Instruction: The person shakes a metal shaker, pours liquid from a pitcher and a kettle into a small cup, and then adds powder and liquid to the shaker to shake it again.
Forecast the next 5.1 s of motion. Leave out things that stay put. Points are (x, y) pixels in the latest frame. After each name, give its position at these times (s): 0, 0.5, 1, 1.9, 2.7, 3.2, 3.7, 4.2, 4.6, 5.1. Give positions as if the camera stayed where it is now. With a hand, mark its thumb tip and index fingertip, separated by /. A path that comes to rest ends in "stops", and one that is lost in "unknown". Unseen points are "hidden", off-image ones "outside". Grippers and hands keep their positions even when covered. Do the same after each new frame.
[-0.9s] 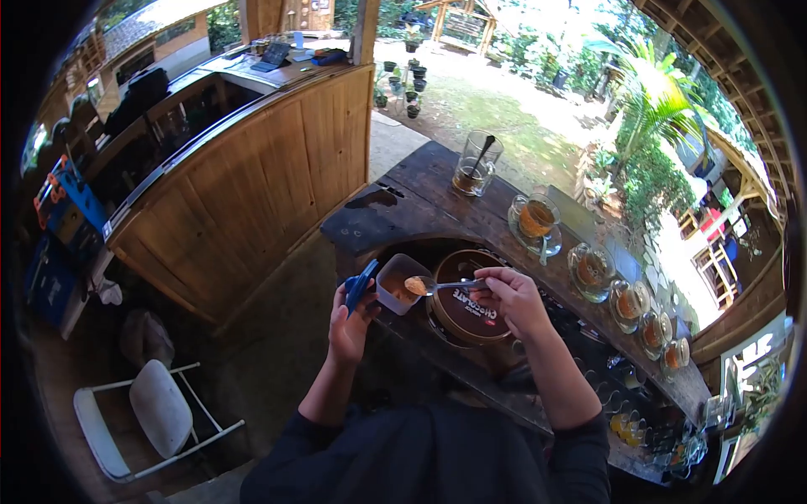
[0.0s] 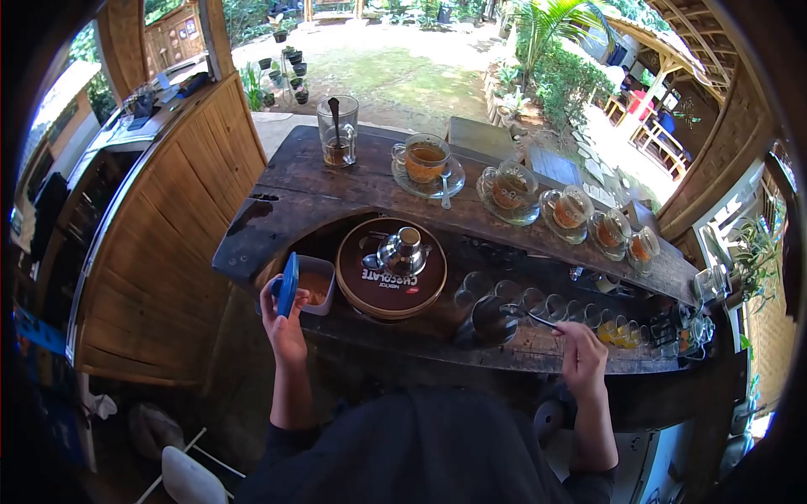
metal spoon: (535, 318) (348, 264) (336, 252) (377, 259) (377, 259) hidden hidden hidden hidden hidden
blue plastic lid: (288, 285) (275, 300) (303, 290) (310, 280) (310, 280) (310, 280) hidden hidden hidden hidden
metal shaker cup: (488, 323) (488, 323) (488, 323) (488, 323) (497, 345) (594, 417) (603, 416) (603, 378) (605, 362) (588, 376)
left hand: (281, 317)/(277, 277) (281, 327)/(258, 292) (314, 308)/(275, 289) (334, 297)/(291, 273) (418, 366)/(417, 353) (544, 404)/(550, 393) (610, 436)/(622, 403) (624, 375)/(629, 359) (634, 344)/(636, 346) (613, 392)/(600, 367)
right hand: (569, 333)/(560, 324) (366, 258)/(353, 250) (339, 246)/(326, 238) (512, 322)/(530, 287) (489, 361)/(549, 319) (593, 434)/(641, 409) (626, 435)/(653, 405) (681, 383)/(688, 380) (695, 359)/(689, 351) (696, 343)/(692, 339)

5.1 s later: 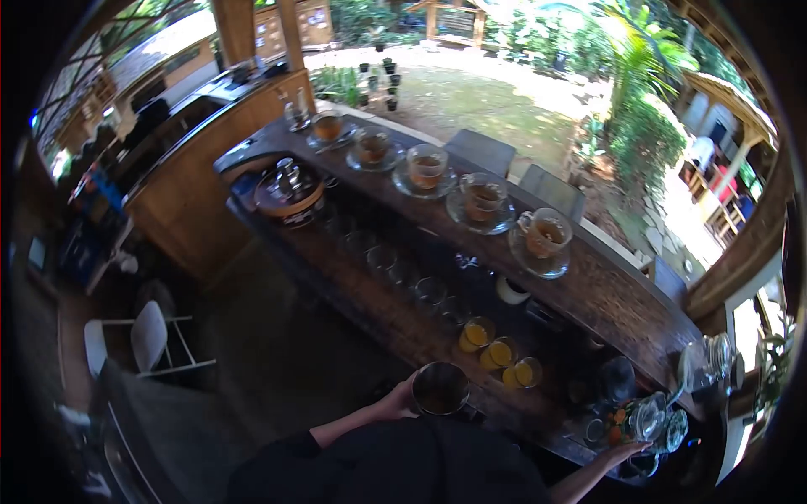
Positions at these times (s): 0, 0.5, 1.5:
metal shaker cup: (440, 389) (418, 368) (490, 386)
glass pitcher with orange fruit print: (634, 421) (636, 420) (620, 488)
left hand: (430, 409)/(437, 372) (433, 403)/(428, 361) (469, 419)/(506, 368)
right hand: (647, 445)/(649, 440) (652, 435)/(649, 419) outside/(641, 493)

